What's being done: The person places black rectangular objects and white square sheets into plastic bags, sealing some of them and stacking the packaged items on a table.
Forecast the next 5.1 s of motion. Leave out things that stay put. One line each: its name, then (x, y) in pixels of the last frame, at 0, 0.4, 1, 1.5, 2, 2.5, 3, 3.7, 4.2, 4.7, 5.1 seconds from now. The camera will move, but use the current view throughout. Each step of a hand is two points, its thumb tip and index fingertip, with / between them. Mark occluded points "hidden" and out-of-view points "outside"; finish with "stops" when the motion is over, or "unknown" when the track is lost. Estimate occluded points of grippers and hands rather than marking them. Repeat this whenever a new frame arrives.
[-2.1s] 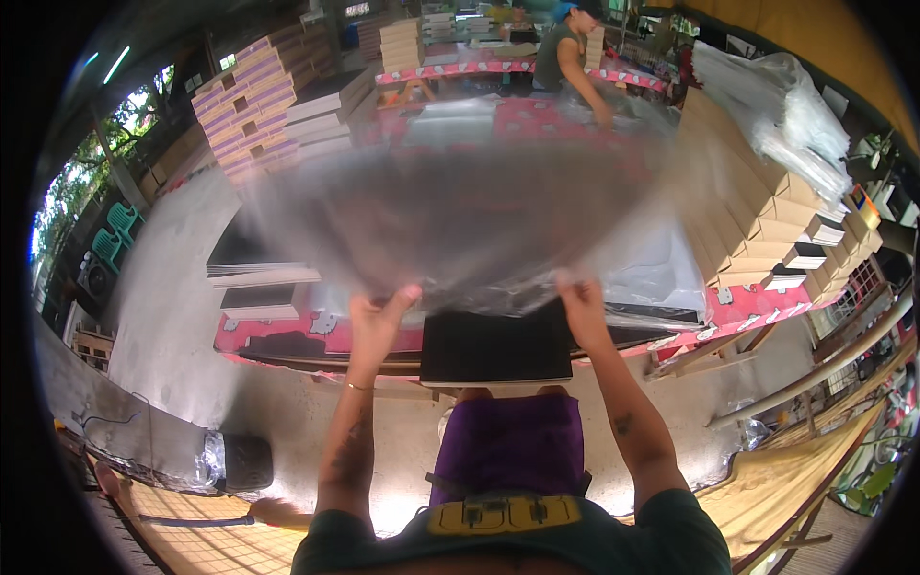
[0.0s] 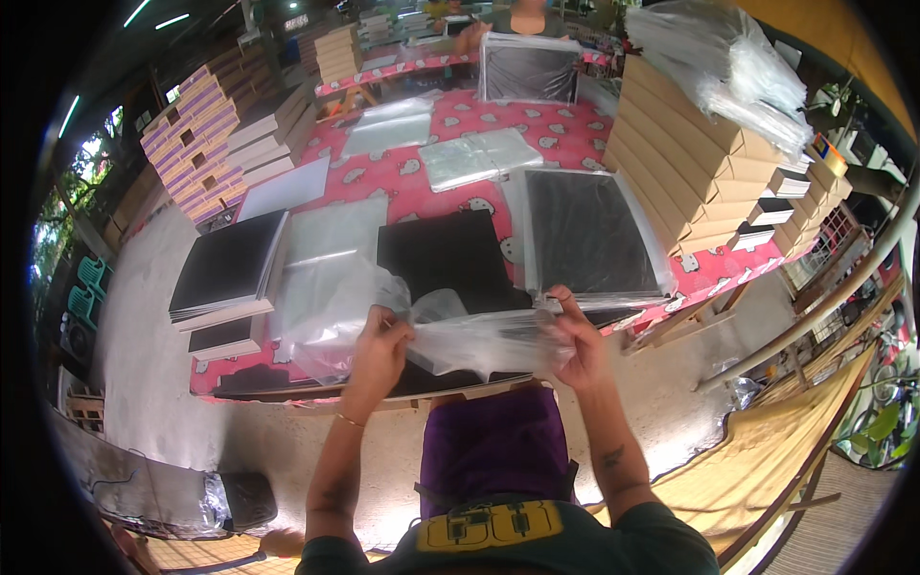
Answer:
black and white board: (448, 273) (448, 273) (448, 273) (448, 273) (448, 273) (448, 273) (448, 273) (445, 302) (441, 322) (416, 194) (430, 206)
clear plastic bag: (474, 341) (464, 246) (408, 266) (404, 349) (577, 310) (515, 369) (436, 384) (446, 398) (440, 410) (395, 211) (420, 215)
clear plastic bag: (338, 309) (406, 327) (417, 306) (437, 268) (342, 277) (303, 309) stops
left hand: (407, 346)/(415, 342) (389, 302)/(363, 264) (333, 281)/(326, 256) (352, 338)/(360, 314) (348, 283)/(340, 267) (441, 393)/(458, 372) (359, 369)/(385, 374) (388, 403)/(379, 375) (374, 415)/(375, 393) (313, 277)/(320, 260) (378, 291)/(375, 277)
right hand: (548, 326)/(530, 313) (569, 274)/(585, 272) (514, 306)/(524, 298) (547, 363)/(536, 364) (633, 296)/(611, 293) (645, 305)/(617, 292) (563, 333)/(541, 328) (544, 388)/(536, 355) (559, 389)/(559, 376) (551, 227)/(539, 212) (522, 284)/(524, 280)

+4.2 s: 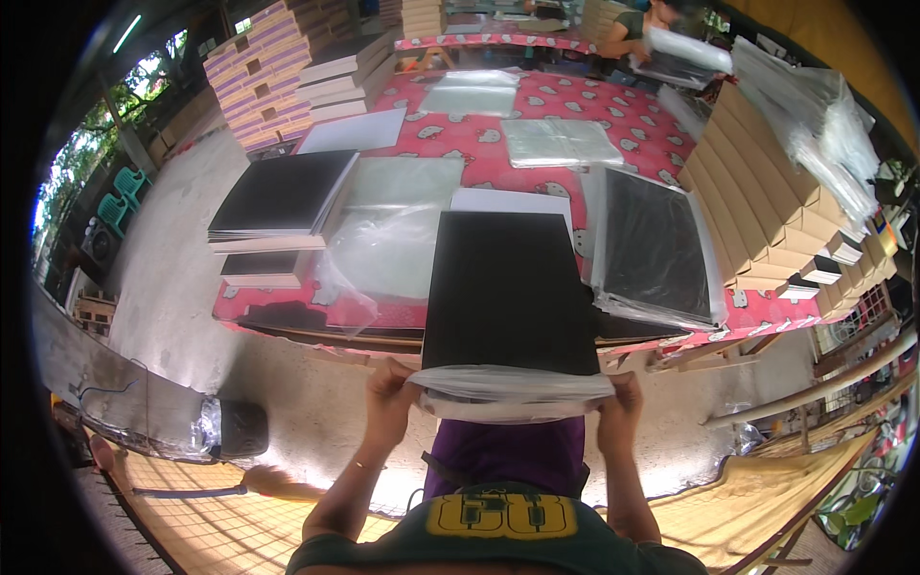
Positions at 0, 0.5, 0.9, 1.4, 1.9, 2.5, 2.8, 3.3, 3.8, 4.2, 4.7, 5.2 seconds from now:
black and white board: (509, 299) (519, 165) (519, 179) (642, 187) (656, 239) stops
clear plastic bag: (510, 392) (519, 173) (519, 184) (642, 192) (656, 244) stops
clear plastic bag: (374, 262) (374, 262) (374, 262) (374, 262) (347, 273) (484, 300) (491, 300) (547, 292) (494, 305) (482, 357) (564, 277) (603, 387)
left hand: (413, 380)/(420, 357) (385, 224)/(396, 207) (445, 252)/(443, 237) (567, 273)/(570, 272) (415, 291)/(415, 289) (394, 228)/(386, 252) (400, 223)/(399, 241) (448, 249)/(452, 242) (450, 290)/(460, 280) (482, 294)/(499, 232) (446, 284)/(455, 264) (497, 359)/(489, 344)
right hand: (604, 390)/(607, 378) (640, 230)/(630, 212) (587, 278)/(588, 274) (697, 285)/(693, 285) (634, 298)/(671, 266) (604, 227)/(593, 231) (602, 246)/(610, 232) (495, 275)/(488, 273) (548, 287)/(550, 269) (534, 312)/(526, 269) (634, 275)/(638, 250) (646, 327)/(626, 342)

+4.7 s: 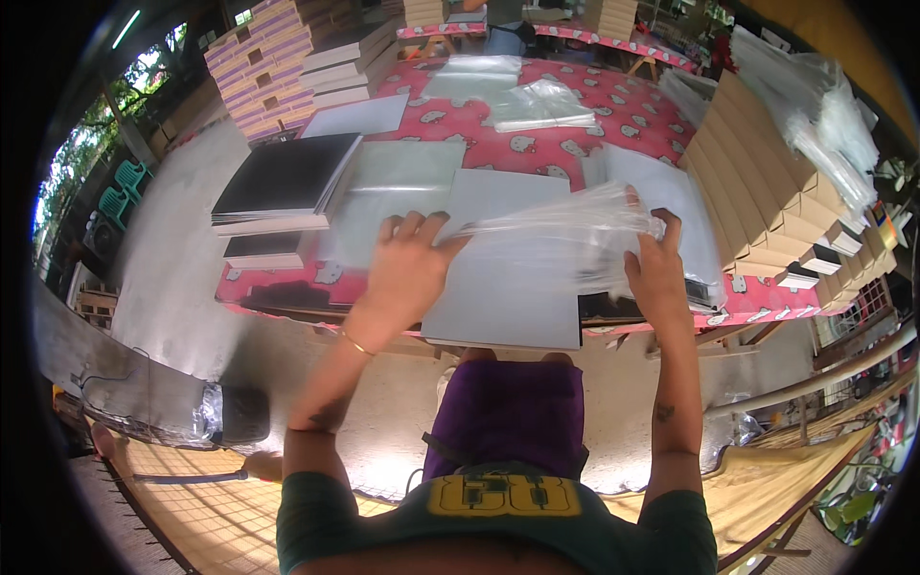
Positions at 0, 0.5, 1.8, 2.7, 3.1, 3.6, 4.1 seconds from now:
black and white board: (506, 262) (506, 262) (506, 262) (510, 290) (511, 124) (524, 164) (517, 96)
clear plastic bag: (561, 237) (598, 335) (540, 342) (505, 370) (510, 132) (522, 170) (514, 101)
left hand: (449, 257)/(458, 237) (497, 324)/(490, 312) (424, 360)/(439, 360) (389, 346)/(393, 334) (368, 166)/(372, 139) (425, 218)/(425, 203) (427, 175)/(433, 168)
right hand: (632, 252)/(637, 227) (644, 301)/(625, 316) (638, 309)/(615, 294) (612, 371)/(607, 349) (630, 167)/(616, 153) (586, 236)/(580, 231) (620, 205)/(643, 172)

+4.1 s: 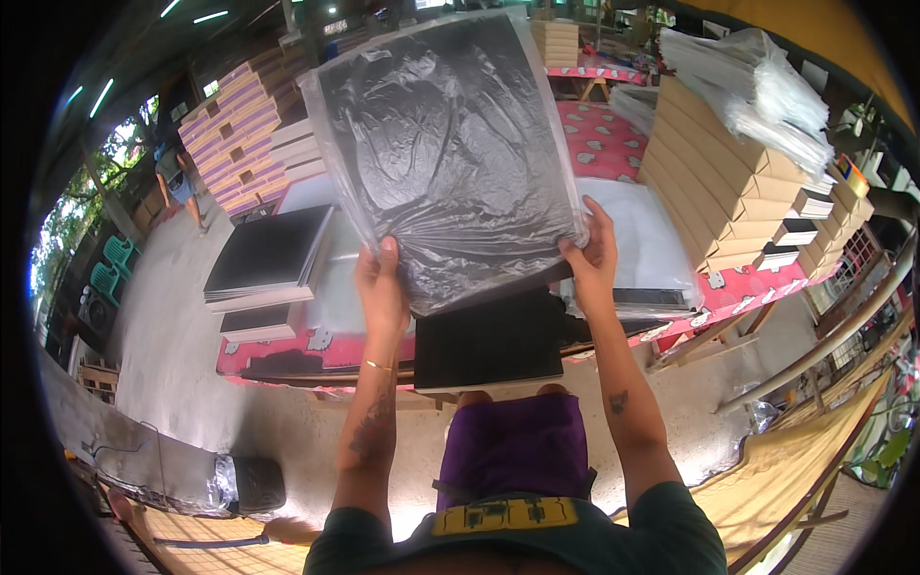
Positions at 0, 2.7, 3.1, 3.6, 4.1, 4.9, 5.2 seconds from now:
black and white board: (448, 158) (609, 242) stops
clear plastic bag: (448, 162) (609, 245) stops
clear plastic bag: hidden (368, 291) (418, 298) (469, 304) (471, 337) (516, 344) (540, 350)
left hand: (388, 241)/(393, 233) (366, 277)/(367, 278) (451, 296)/(448, 289) (425, 274)/(422, 277) (450, 329)/(462, 324) (410, 314)/(400, 327) (454, 389)/(459, 378)
right hand: (568, 236)/(584, 199) (728, 519)/(829, 393) (461, 296)/(457, 291) (532, 298)/(532, 300) (510, 342)/(489, 330) (605, 313)/(598, 335) (630, 307)/(592, 318)

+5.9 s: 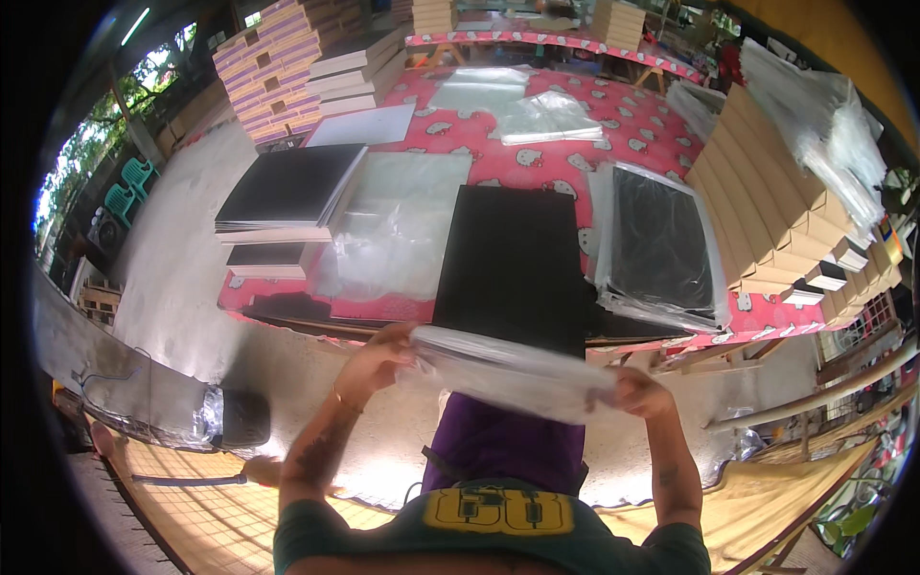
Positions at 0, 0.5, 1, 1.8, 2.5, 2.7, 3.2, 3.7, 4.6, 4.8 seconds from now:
black and white board: (513, 266) (511, 283) (521, 159) (626, 204) (655, 240) stops
clear plastic bag: (510, 374) (507, 382) (516, 172) (626, 209) (655, 243) stops
clear plastic bag: (377, 247) (377, 247) (377, 247) (377, 247) (450, 236) (471, 249) (498, 294) (501, 303) (546, 265) (544, 233)
left hand: (418, 346)/(423, 343) (424, 373)/(425, 347) (373, 203)/(387, 182) (554, 266)/(555, 274) (484, 190)/(488, 192) (468, 136)/(475, 137) (527, 278)/(515, 263) (498, 294)/(496, 296) (467, 269)/(488, 233) (443, 271)/(444, 233)
right hand: (606, 403)/(591, 385) (595, 383)/(600, 353) (668, 215)/(652, 196) (687, 280)/(686, 276) (480, 316)/(498, 274) (477, 284)/(490, 257) (591, 287)/(558, 276) (567, 327)/(565, 334) (628, 283)/(634, 251) (614, 318)/(630, 283)

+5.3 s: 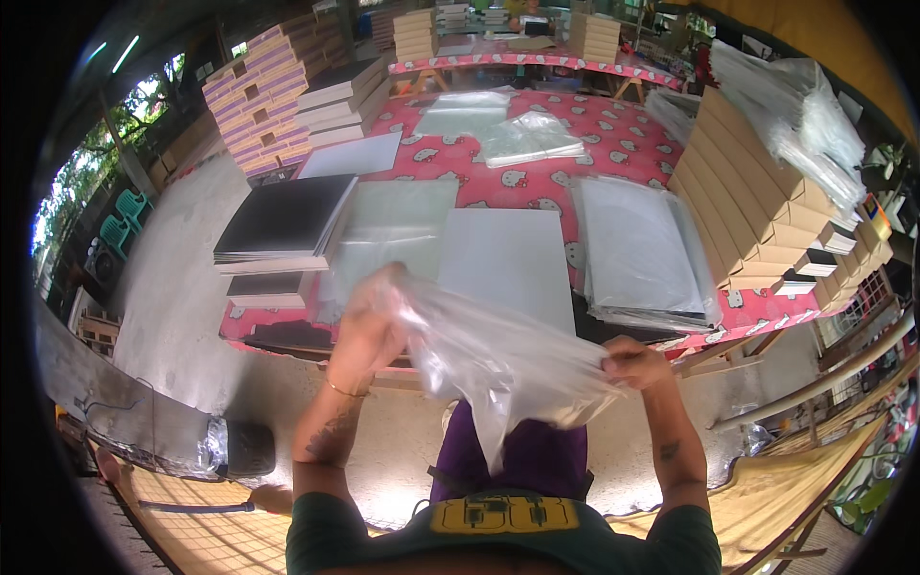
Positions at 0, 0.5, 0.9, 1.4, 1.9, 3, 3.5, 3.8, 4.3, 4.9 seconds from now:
black and white board: (505, 273) (505, 273) (505, 273) (507, 302) (486, 163) (645, 243) (632, 250) stops
clear plastic bag: (496, 362) (548, 351) (496, 373) (503, 393) (487, 179) (643, 248) (630, 254) stops
clear plastic bag: hidden hidden hidden hidden hidden (378, 272) (444, 287) (507, 296) (632, 277) (533, 319)
clear plastic bag: hidden hidden hidden hidden hidden hidden (361, 283) (403, 323) (376, 270) (372, 285)
left hand: (430, 316)/(452, 310) (455, 360)/(460, 363) (400, 366)/(409, 353) (419, 397)/(421, 362) (358, 217)/(368, 192) (407, 289)/(406, 285) (506, 297)/(507, 288) (444, 289)/(446, 291) (399, 288)/(397, 276) (473, 297)/(467, 293)
right hand: (629, 350)/(617, 354) (633, 325)/(622, 327) (607, 382)/(598, 376) (587, 390)/(587, 369) (637, 205)/(618, 185) (700, 285)/(694, 285) (505, 303)/(493, 290) (574, 287)/(559, 286) (638, 275)/(634, 276) (558, 313)/(549, 289)

